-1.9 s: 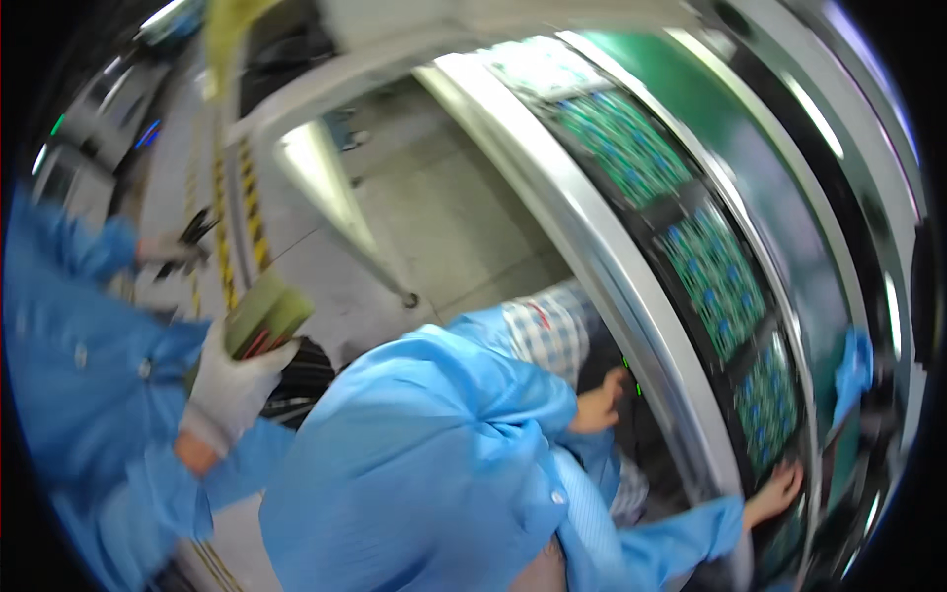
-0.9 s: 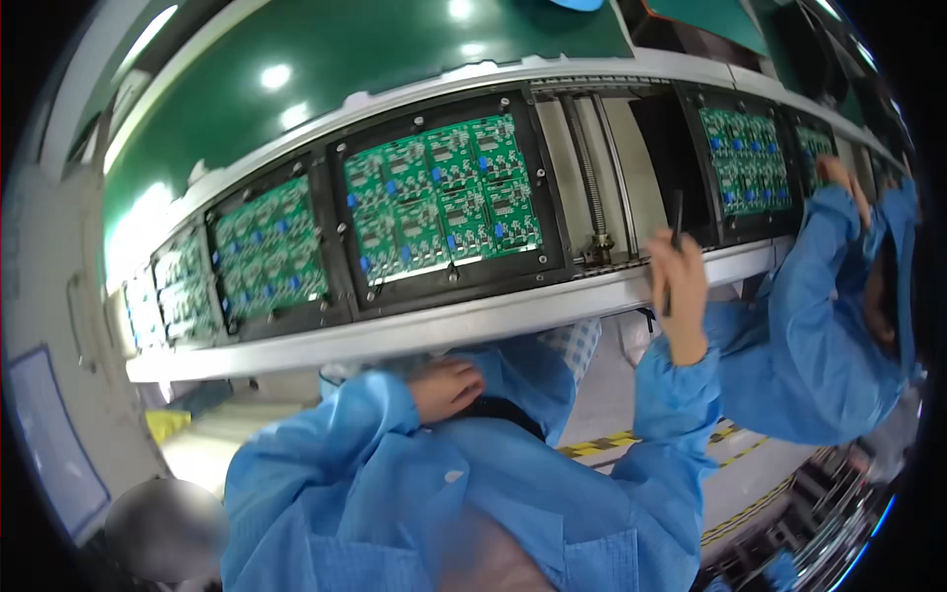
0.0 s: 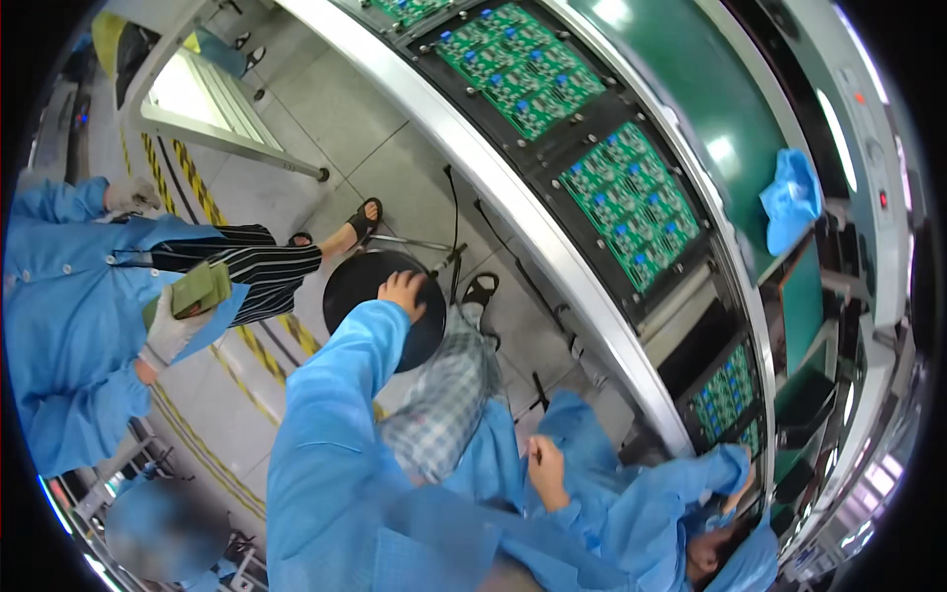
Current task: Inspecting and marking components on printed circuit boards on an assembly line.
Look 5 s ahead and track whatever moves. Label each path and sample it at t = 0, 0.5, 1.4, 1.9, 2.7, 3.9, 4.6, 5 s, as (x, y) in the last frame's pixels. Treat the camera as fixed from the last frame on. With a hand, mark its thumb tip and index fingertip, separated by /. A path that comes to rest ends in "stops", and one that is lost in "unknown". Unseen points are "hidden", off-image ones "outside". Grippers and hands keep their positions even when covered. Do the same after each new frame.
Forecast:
black marker pen: (537, 454) (509, 448) (506, 442) (525, 453) (520, 450) (498, 502) (496, 499) (460, 469)
round black stool: (382, 311) (370, 358) (325, 416) stops
black coiled grounding cord: (454, 222) (454, 222) (454, 222) (445, 265) (463, 324) (451, 423) (454, 425) (450, 413)
left hand: (423, 310)/(419, 279) (437, 360)/(428, 348) (447, 369)/(440, 351) (456, 178)/(448, 170) (467, 182)/(464, 184) (452, 471)/(442, 465) (480, 500)/(479, 488) (463, 470)/(463, 464)
right hand: (531, 445)/(529, 443) (504, 438)/(500, 439) (500, 438)/(498, 434) (519, 449)/(515, 445) (513, 445)/(508, 443) (494, 498)/(493, 495) (488, 497)/(487, 486) (456, 454)/(450, 451)

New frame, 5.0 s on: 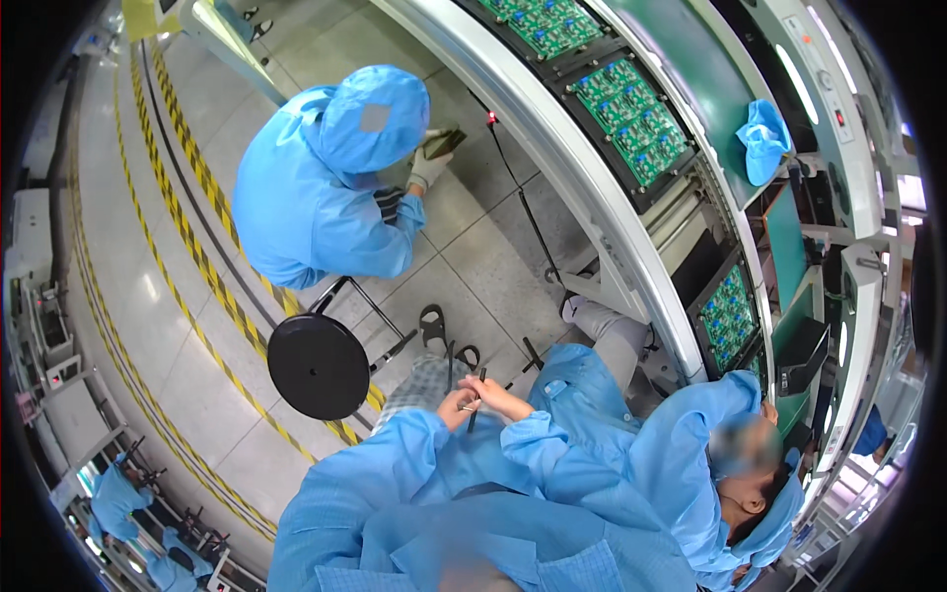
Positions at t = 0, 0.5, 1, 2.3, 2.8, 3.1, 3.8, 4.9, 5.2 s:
black marker pen: (476, 400) (490, 195) hidden (467, 457) hidden hidden hidden hidden hidden
black coiled grounding cord: (450, 370) (406, 365) (451, 335) (455, 412) hidden hidden hidden hidden hidden
left hand: (480, 402)/(478, 397) (439, 393)/(431, 398) (481, 367)/(473, 375) (473, 462)/(467, 454) (492, 543)/(494, 528) (474, 538)/(474, 529) (366, 476)/(349, 465) (296, 528)/(298, 525) (296, 531)/(301, 530)
right hand: (473, 378)/(464, 381) (547, 171)/(537, 158) (514, 162)/(508, 151) (497, 475)/(494, 457) (504, 548)/(502, 541) (503, 545)/(502, 542) (506, 548)/(506, 543) (464, 516)/(471, 506) (464, 502)/(469, 490)

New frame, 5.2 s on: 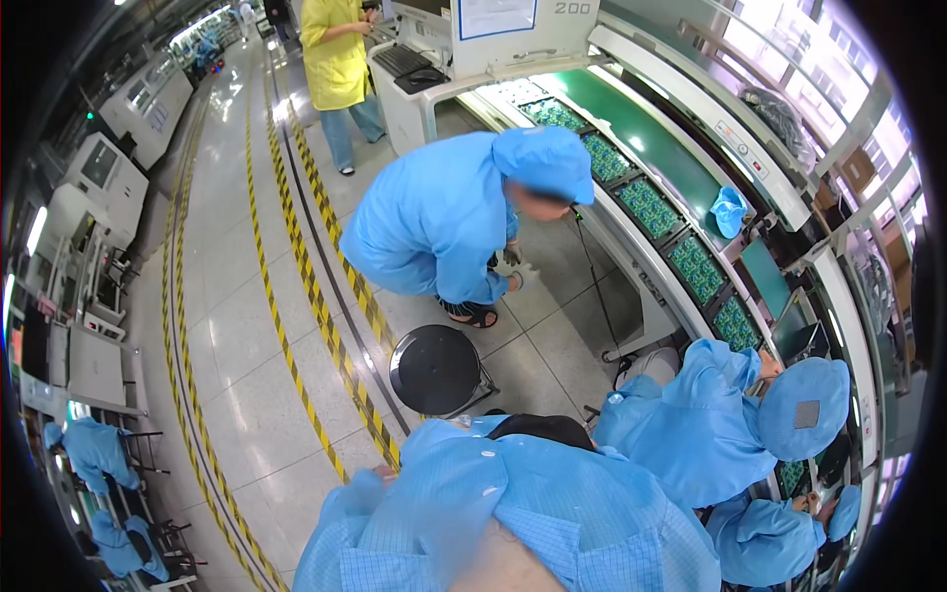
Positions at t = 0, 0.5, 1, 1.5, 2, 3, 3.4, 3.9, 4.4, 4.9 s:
black coiled grounding cord: hidden hidden hidden hidden hidden (443, 427) (433, 435) (392, 423) hidden hidden
left hand: (392, 452)/(394, 457) (445, 400)/(441, 402) (480, 409)/(476, 408) (516, 448)/(512, 438) (515, 456)/(513, 451) (402, 449)/(411, 453) (379, 472)/(386, 465) (364, 416)/(370, 421) (382, 383)/(388, 392) (389, 377)/(397, 387)
right hand: (561, 416)/(562, 416) (560, 414)/(558, 418) (589, 432)/(583, 435) (588, 446)/(576, 442) (569, 429)/(562, 434) (487, 340)/(493, 343) (483, 329)/(485, 331) (493, 374)/(496, 370) (440, 339)/(439, 334) (473, 325)/(466, 322)

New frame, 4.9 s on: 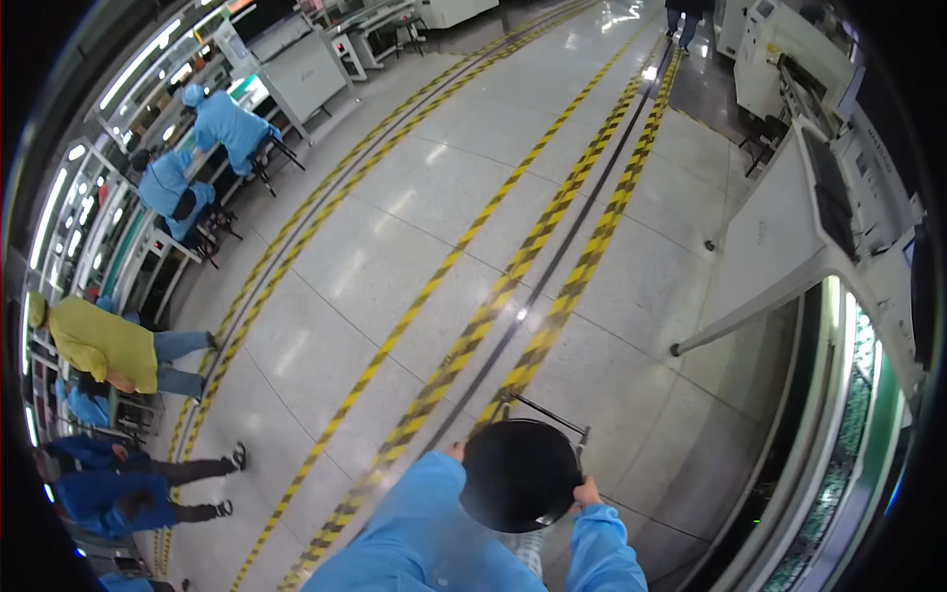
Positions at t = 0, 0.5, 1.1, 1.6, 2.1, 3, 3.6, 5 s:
round black stool: (519, 475) (604, 496) (625, 519) (621, 509) (602, 463) (523, 329) (632, 459) (627, 297)
left hand: (471, 437)/(466, 443) (520, 485)/(515, 487) (568, 493)/(555, 490) (593, 467)/(577, 463) (568, 398)/(552, 397) (452, 281)/(455, 298) (675, 387)/(665, 380) (600, 217)/(591, 227)
right hand: (584, 493)/(585, 480) (657, 538)/(658, 537) (677, 564)/(674, 561) (669, 567)/(673, 549) (644, 524)/(646, 516) (610, 326)/(618, 321) (636, 534)/(634, 533) (687, 317)/(689, 323)

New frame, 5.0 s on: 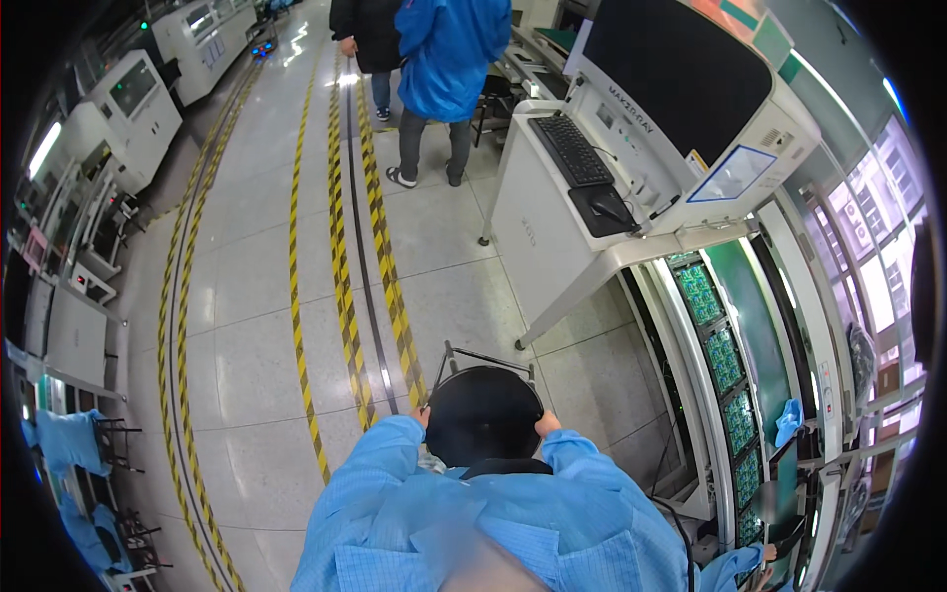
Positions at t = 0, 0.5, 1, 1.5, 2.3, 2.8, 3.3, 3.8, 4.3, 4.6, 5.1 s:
round black stool: (484, 417) (425, 419) (429, 413) (530, 412) (639, 426) (651, 398) (627, 418) (614, 415) hidden hidden hidden
black coiled grounding cord: hidden hidden hidden hidden hidden (648, 340) (634, 361) (621, 379) (656, 378) stops
left hand: (431, 405)/(427, 407) (374, 435)/(373, 438) (379, 430)/(377, 432) (484, 378)/(475, 379) (642, 381)/(636, 374) (659, 362)/(650, 358) (635, 384)/(623, 382) (620, 382)/(611, 378) (670, 381)/(665, 381) stops
right hand: (538, 420)/(541, 416) (466, 390)/(470, 383) (474, 384)/(477, 376) (579, 429)/(579, 427) (641, 466)/(640, 465) (652, 438)/(648, 444) (630, 451)/(626, 453) (621, 439)/(618, 441) (631, 426)/(629, 428) stops

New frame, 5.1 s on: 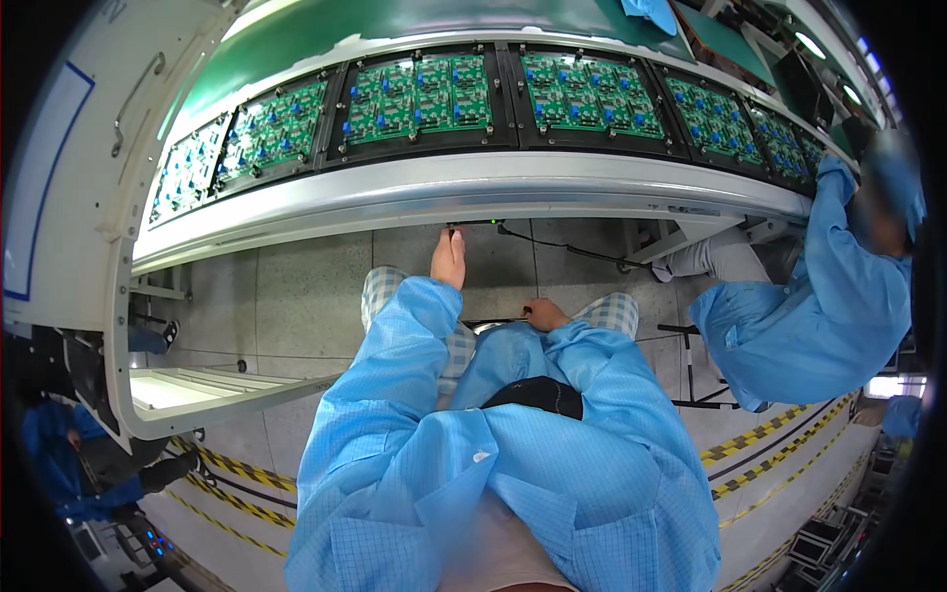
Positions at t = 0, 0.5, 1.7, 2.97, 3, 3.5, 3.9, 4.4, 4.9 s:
black marker pen: (497, 321) (498, 319) (504, 338) (510, 304) (507, 302) hidden hidden hidden hidden
black coiled grounding cord: (450, 234) (451, 231) (445, 264) hidden hidden hidden hidden hidden hidden
left hand: (455, 233)/(459, 235) (471, 225)/(445, 224) (501, 336)/(481, 325) (509, 196)/(500, 183) (508, 201)/(498, 190) (459, 185)/(465, 180) (476, 195)/(467, 189) (519, 229)/(530, 229) (518, 293)/(514, 293)
right hand: (527, 315)/(524, 313) (525, 315)/(523, 311) (518, 328)/(518, 327) (532, 308)/(533, 306) (531, 308)/(532, 306) (518, 293)/(529, 290) (501, 319)/(509, 317) (525, 296)/(526, 297) (525, 313)/(527, 311)

